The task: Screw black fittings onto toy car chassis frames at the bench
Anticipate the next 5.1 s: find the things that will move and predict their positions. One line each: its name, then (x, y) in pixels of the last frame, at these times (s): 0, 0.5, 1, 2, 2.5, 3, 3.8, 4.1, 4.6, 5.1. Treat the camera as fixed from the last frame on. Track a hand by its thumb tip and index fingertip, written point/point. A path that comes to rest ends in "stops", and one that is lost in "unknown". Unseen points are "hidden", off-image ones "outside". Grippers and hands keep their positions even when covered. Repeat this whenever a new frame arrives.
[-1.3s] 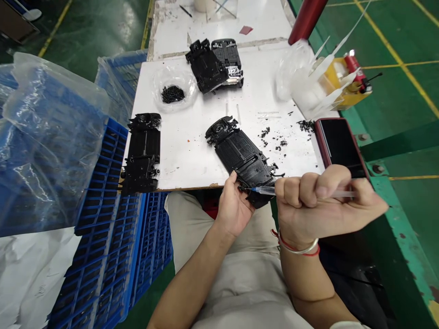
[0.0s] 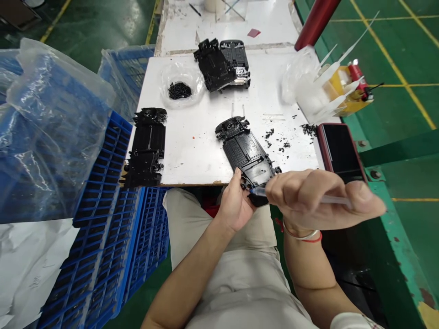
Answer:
black toy car chassis: (247, 159) (244, 168) (234, 169) (230, 159) stops
clear syringe with blue tip: (312, 196) outside (365, 56) (372, 55) stops
small black fitting: hidden hidden hidden hidden hidden hidden (250, 196) (251, 195) (255, 198) (261, 205)
left hand: (240, 168)/(259, 166) (230, 174)/(246, 171) (216, 186)/(226, 178) (212, 198)/(226, 196) (218, 203)/(233, 200) (232, 215)/(243, 210) (242, 199)/(249, 193) (242, 200)/(250, 195) (248, 202)/(253, 199) (255, 209)/(260, 204)

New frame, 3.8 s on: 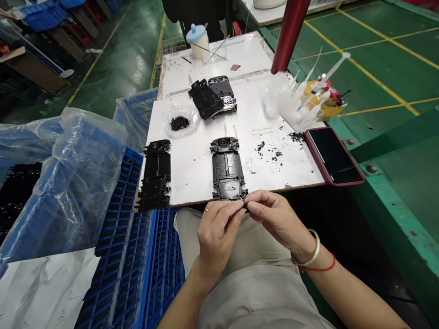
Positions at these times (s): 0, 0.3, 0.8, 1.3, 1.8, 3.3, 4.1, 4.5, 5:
small black fitting: (246, 206) (247, 205) (251, 207) (258, 213) (273, 216) hidden (258, 215) hidden hidden
left hand: (240, 210)/(244, 203) (240, 211)/(246, 205) (246, 212)/(250, 208) (254, 217)/(257, 213) (268, 222)/(274, 216) (312, 243)/(331, 234) (251, 225)/(259, 218) (227, 213)/(235, 209) (240, 188)/(245, 188)
right hand: (248, 203)/(245, 203) (250, 205)/(248, 205) (254, 206)/(252, 205) (261, 211)/(259, 208) (272, 213)/(272, 212) (318, 227)/(302, 231) (261, 216)/(258, 217) (247, 209)/(249, 199) (254, 199)/(250, 195)

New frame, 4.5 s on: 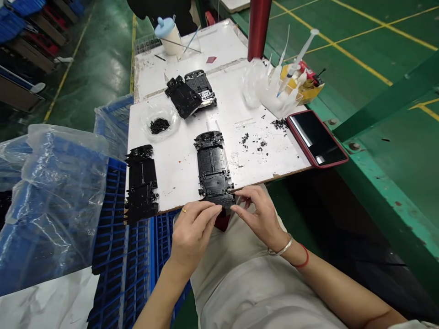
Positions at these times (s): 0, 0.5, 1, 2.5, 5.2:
black toy car chassis: (214, 171) (216, 167) (219, 175) (215, 176) (197, 187)
left hand: (215, 212)/(221, 207) (224, 185)/(229, 184) (236, 178)/(239, 180) (232, 180)/(238, 180) (168, 217)/(176, 200)
right hand: (236, 204)/(236, 194) (241, 193)/(236, 190) (252, 193)/(248, 189) (247, 193)/(244, 190) (155, 190)/(163, 187)

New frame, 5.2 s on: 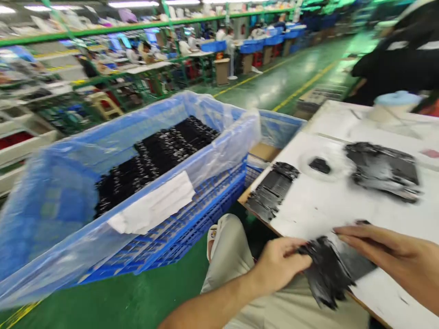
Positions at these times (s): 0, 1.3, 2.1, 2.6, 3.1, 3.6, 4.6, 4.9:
black toy car chassis: (341, 260) (369, 267) (375, 271) (372, 275) (380, 281) (388, 289) outside outside
left hand: (317, 262)/(315, 247) (338, 269)/(338, 248) (335, 260)/(342, 260) (332, 257)/(341, 257) (338, 270)/(345, 265) (342, 285)/(342, 276) (368, 309)/(362, 296) (311, 205)/(299, 190)
right hand: (349, 244)/(341, 241) (362, 268)/(356, 274) (360, 269)/(352, 270) (359, 275)/(356, 279) (365, 284)/(357, 290) outside outside outside

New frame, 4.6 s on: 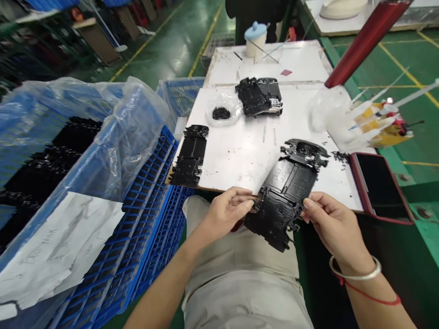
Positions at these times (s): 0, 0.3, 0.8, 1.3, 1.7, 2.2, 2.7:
black toy car chassis: (286, 193) (281, 196) (266, 206) (249, 213) (237, 207) (238, 207) (245, 205)
black toy car chassis: (190, 155) (190, 149) (190, 151) (176, 154) (211, 212) (224, 220) (232, 222)
left hand: (249, 200)/(250, 194) (207, 151)/(198, 144) (203, 153)/(200, 155) (179, 143)/(183, 155) (217, 184)/(214, 193) (235, 187)/(225, 200) (243, 195)/(230, 202)
right hand: (301, 199)/(303, 204) (297, 203)/(297, 206) (285, 206)/(284, 212) (272, 208)/(269, 215) (256, 206)/(256, 210) (253, 207)/(253, 208) (255, 208)/(261, 213)

